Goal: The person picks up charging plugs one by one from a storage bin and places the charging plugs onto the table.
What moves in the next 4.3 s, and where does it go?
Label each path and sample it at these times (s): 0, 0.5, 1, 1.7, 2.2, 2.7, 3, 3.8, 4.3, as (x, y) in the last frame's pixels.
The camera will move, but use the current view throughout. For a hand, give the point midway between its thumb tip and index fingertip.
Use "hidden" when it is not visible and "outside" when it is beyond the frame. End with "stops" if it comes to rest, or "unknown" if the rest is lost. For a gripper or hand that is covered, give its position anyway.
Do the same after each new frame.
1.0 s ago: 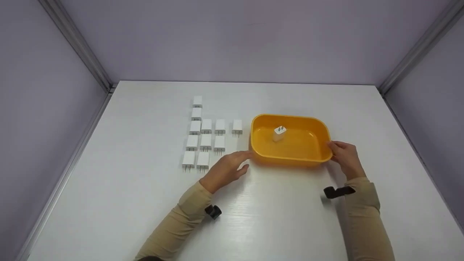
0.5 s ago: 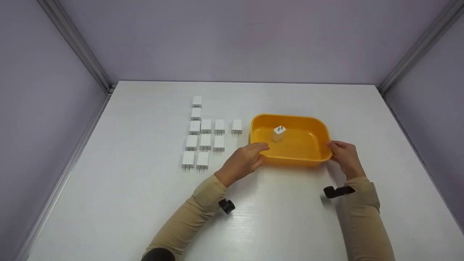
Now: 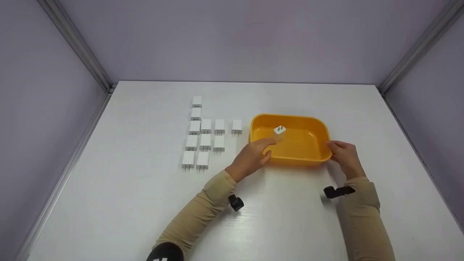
left hand: (273, 146) (277, 139) (279, 134) (280, 133) (281, 133) (281, 135) (282, 133) (280, 131) (275, 127)

